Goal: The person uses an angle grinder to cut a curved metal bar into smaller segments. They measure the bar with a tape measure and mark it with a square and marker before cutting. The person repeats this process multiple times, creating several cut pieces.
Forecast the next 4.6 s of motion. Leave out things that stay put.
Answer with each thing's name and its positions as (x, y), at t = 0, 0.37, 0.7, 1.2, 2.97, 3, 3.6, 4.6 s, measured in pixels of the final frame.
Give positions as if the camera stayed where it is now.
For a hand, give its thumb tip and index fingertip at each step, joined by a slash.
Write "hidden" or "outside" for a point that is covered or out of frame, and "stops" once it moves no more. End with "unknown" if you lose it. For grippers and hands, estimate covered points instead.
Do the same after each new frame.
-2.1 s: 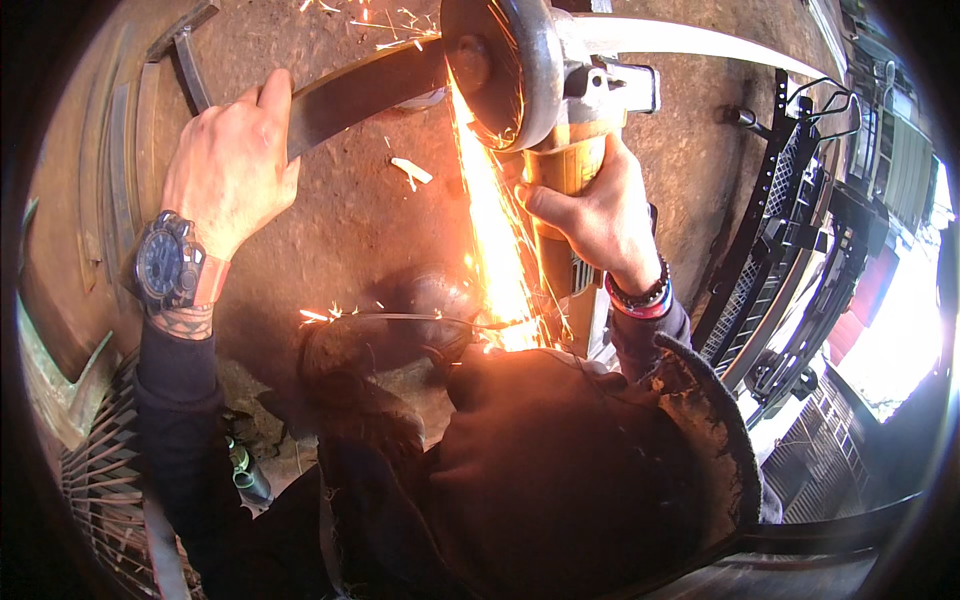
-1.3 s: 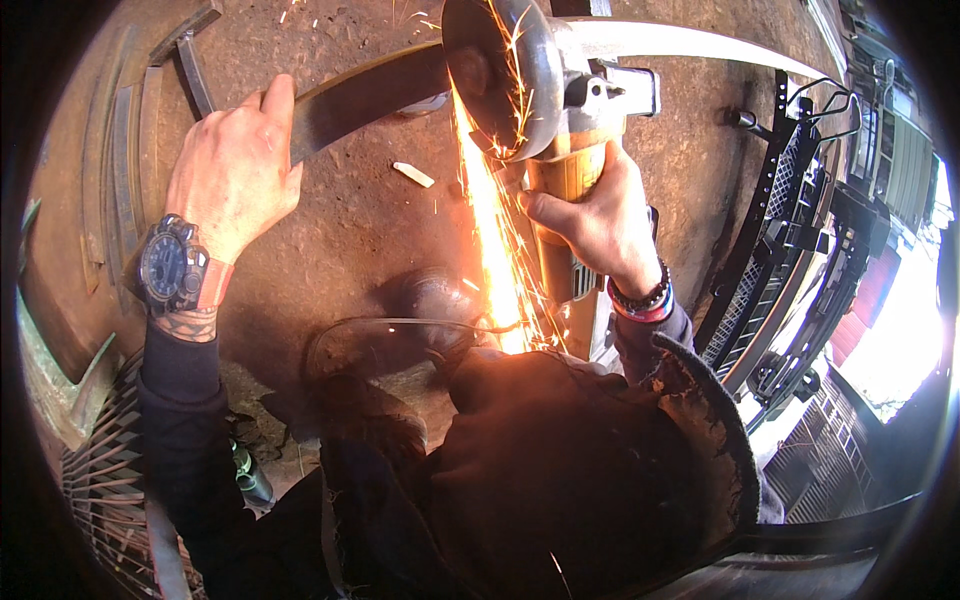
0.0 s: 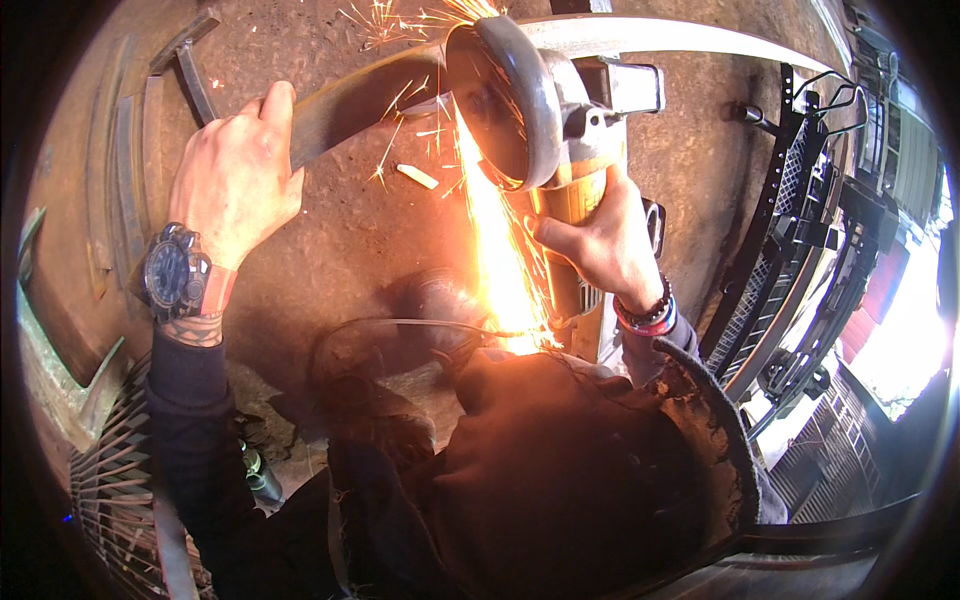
yellow angle grinder: (570, 172) (563, 154) (562, 151) (563, 161) (559, 175) (559, 175) (557, 173) (558, 164)
right hand: (533, 223)/(556, 162) (530, 209)/(554, 146) (528, 200)/(552, 143) (531, 211)/(553, 155) (525, 215)/(554, 152) (525, 214)/(554, 151) (526, 217)/(544, 155) (521, 205)/(544, 144)

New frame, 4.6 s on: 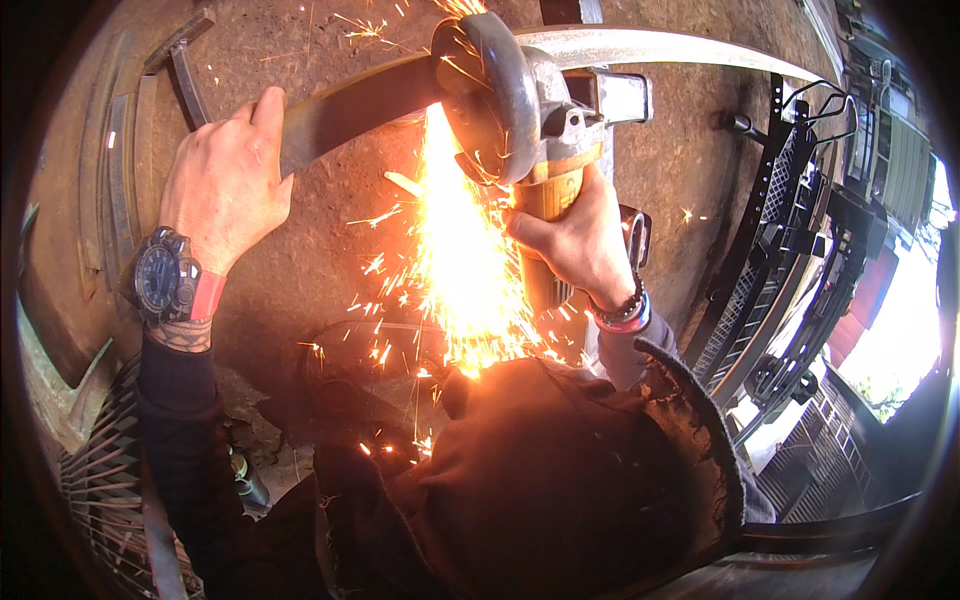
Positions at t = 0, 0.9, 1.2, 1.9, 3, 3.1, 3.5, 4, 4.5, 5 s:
yellow angle grinder: (546, 172) (592, 198) (572, 201) (564, 196) (568, 183) (568, 180) (565, 160) (567, 194) (564, 167) (569, 183)
long curved metal bar: (564, 46) (597, 43) (580, 48) (564, 47) (591, 55) (589, 55) (597, 55) (589, 54) stops
left hand: (276, 162)/(265, 118) (315, 159)/(285, 128) (316, 154)/(278, 125) (317, 159)/(276, 118) (316, 167)/(272, 146) (320, 168)/(273, 147) (324, 163)/(272, 151) (328, 161)/(272, 147) stops
right hand: (508, 213)/(532, 153) (553, 247)/(570, 180) (537, 253)/(560, 191) (533, 244)/(554, 188) (532, 232)/(550, 172) (531, 227)/(550, 167) (528, 208)/(547, 154) (541, 241)/(555, 189) (534, 216)/(550, 163) (539, 229)/(552, 178)

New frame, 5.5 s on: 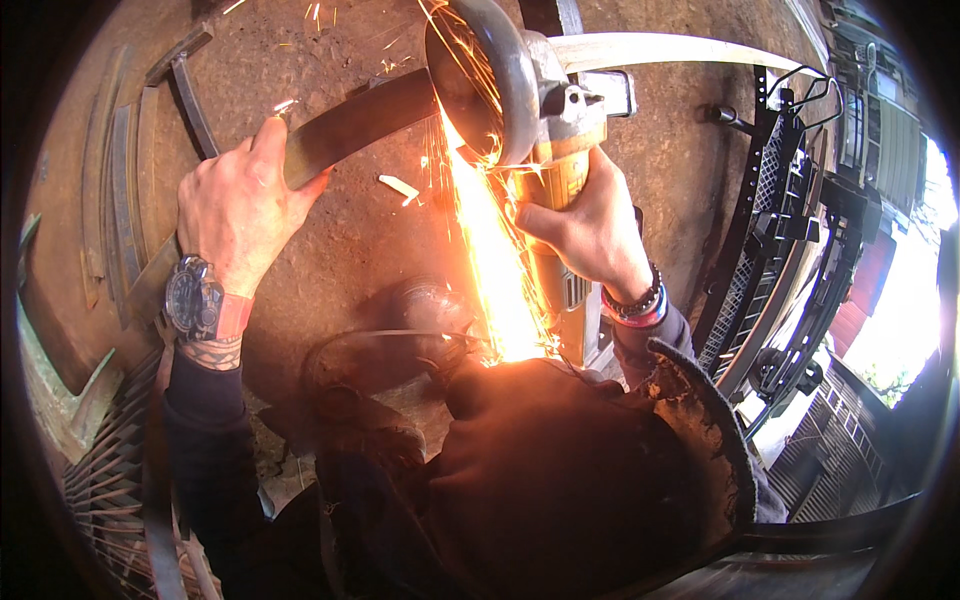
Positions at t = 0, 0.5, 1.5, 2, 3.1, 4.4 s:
yellow angle grinder: (547, 157) (553, 178) (552, 183) (545, 155) (546, 154) (547, 182)
right hand: (520, 207)/(534, 153) (524, 222)/(539, 172) (524, 229)/(538, 179) (514, 204)/(530, 148) (518, 202)/(535, 146) (514, 223)/(529, 171)

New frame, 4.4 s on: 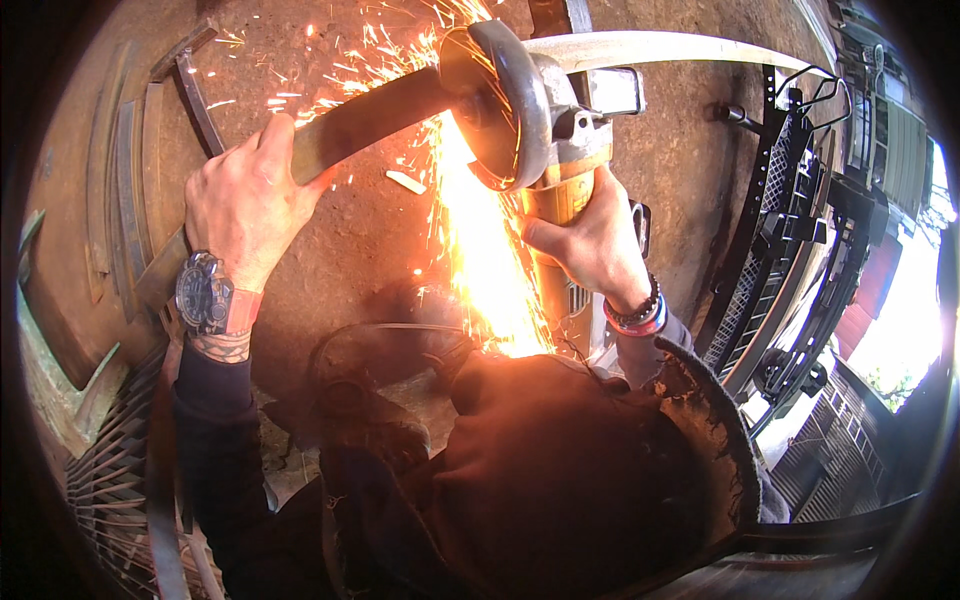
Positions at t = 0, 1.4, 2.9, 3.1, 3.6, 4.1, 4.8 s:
yellow angle grinder: (557, 178) (545, 163) (218, 246) (208, 287) (209, 314) (212, 322) (212, 322)
long curved metal bar: (573, 51) (655, 36) (655, 36) (655, 36) (652, 28) outside outside
short metal bar segment: hidden (316, 159) (99, 157) stops
left hand: (315, 169)/(281, 135) (320, 167)/(287, 144) (279, 298)/(228, 280) (261, 312)/(228, 315) (324, 315)/(265, 310) (445, 321)/(447, 291) (347, 302)/(350, 269)
right hand: (523, 220)/(538, 168) (515, 212)/(536, 154) (228, 305)/(231, 281) (334, 279)/(324, 220) (666, 49)/(652, 9) outside (393, 83)/(396, 68)

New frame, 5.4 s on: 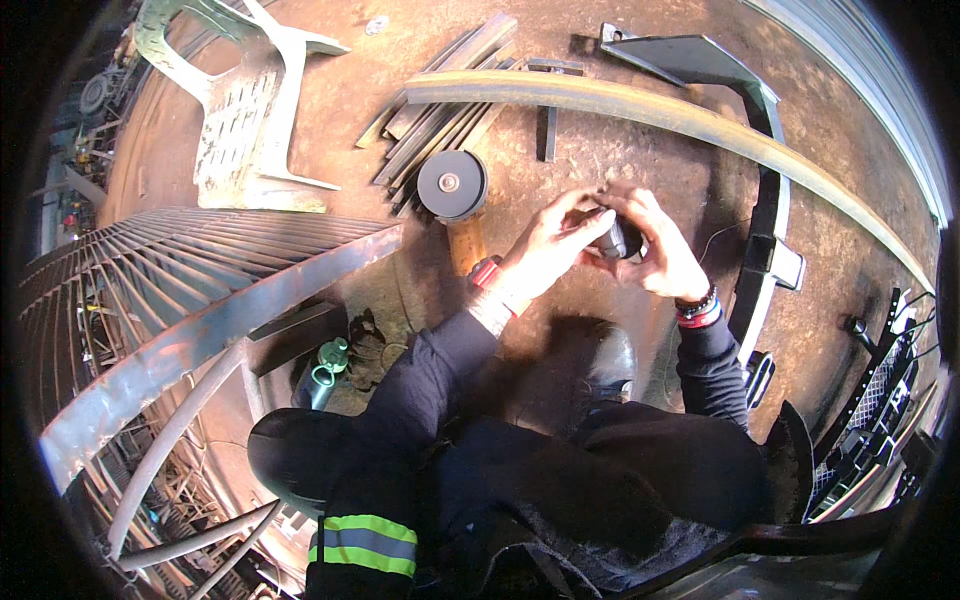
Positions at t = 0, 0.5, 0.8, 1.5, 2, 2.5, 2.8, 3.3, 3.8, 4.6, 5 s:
black tape measure with green tape: (617, 235) (639, 231) (630, 239) (683, 122) (681, 136) (753, 177) (726, 189) (737, 183) (722, 152) (730, 165) (691, 158)
white chalk marker: (644, 258) (644, 258) (644, 258) (644, 258) (644, 258) (644, 258) (644, 258) (626, 241) (635, 130) (640, 133) (633, 184)
left hand: (601, 218)/(606, 196) (616, 227)/(617, 223) (604, 228)/(607, 221) (395, 91)/(393, 89) (400, 88)/(386, 88) (699, 195)/(710, 140) (698, 174)/(711, 135) (713, 176)/(714, 134) (717, 179)/(715, 138) (725, 177)/(719, 135) (724, 183)/(717, 141)
right hand: (614, 263)/(606, 199) (617, 264)/(626, 173) (601, 241)/(598, 201) (672, 119)/(677, 115) (667, 125)/(675, 120) (745, 142)/(771, 154) (719, 234)/(728, 242) (628, 268)/(628, 257) (629, 150)/(639, 122) (628, 148)/(640, 120) (620, 202)/(635, 172)

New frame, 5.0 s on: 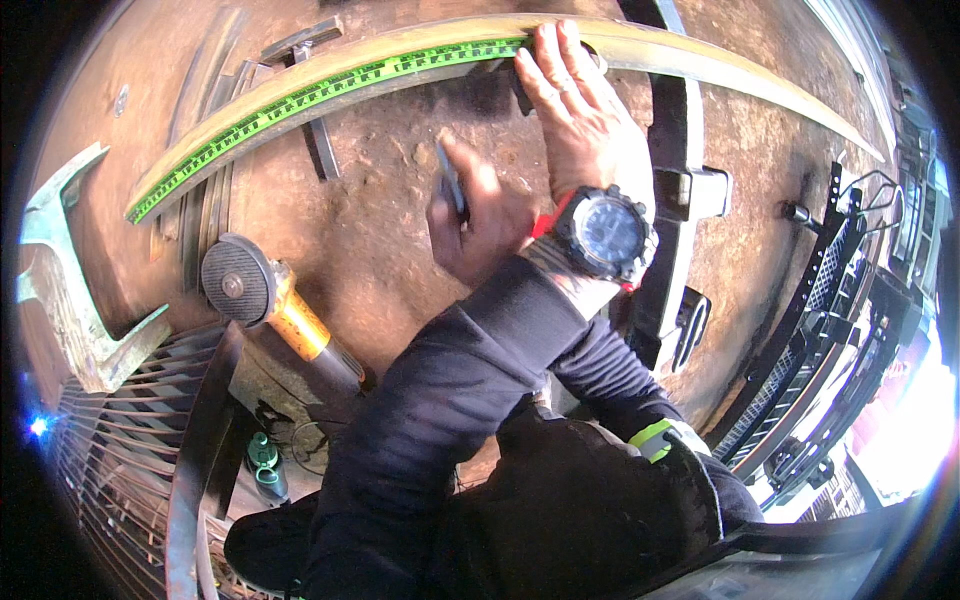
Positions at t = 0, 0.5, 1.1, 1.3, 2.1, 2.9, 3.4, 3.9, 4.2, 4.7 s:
black tape measure with green tape: (537, 82) (538, 142) stops
white chalk marker: (449, 172) (577, 300) (586, 287) (599, 305) (455, 85) (453, 80) (417, 55) (430, 155) (388, 164) (391, 69)
metal try square: (599, 261) (599, 261) (572, 270) (567, 268) (378, 63) (384, 51) (378, 52) (381, 54) (376, 82) (363, 86)
left hand: (601, 108)/(576, 47) (418, 205)/(411, 157) (534, 275)/(544, 240) (520, 273)/(525, 236) (313, 108)/(331, 54) (314, 108)/(334, 58) (311, 109)/(326, 59) (315, 103)/(326, 59) (317, 90)/(316, 45) (314, 85)/(316, 39)
right hand: (442, 196)/(448, 145) (566, 313)/(571, 292) (568, 286)/(584, 284) (565, 293)/(575, 290) (389, 81)/(417, 105) (402, 86)/(440, 94) (418, 85)/(434, 87) (441, 184)/(446, 175) (392, 174)/(403, 184) (401, 82)/(371, 99)

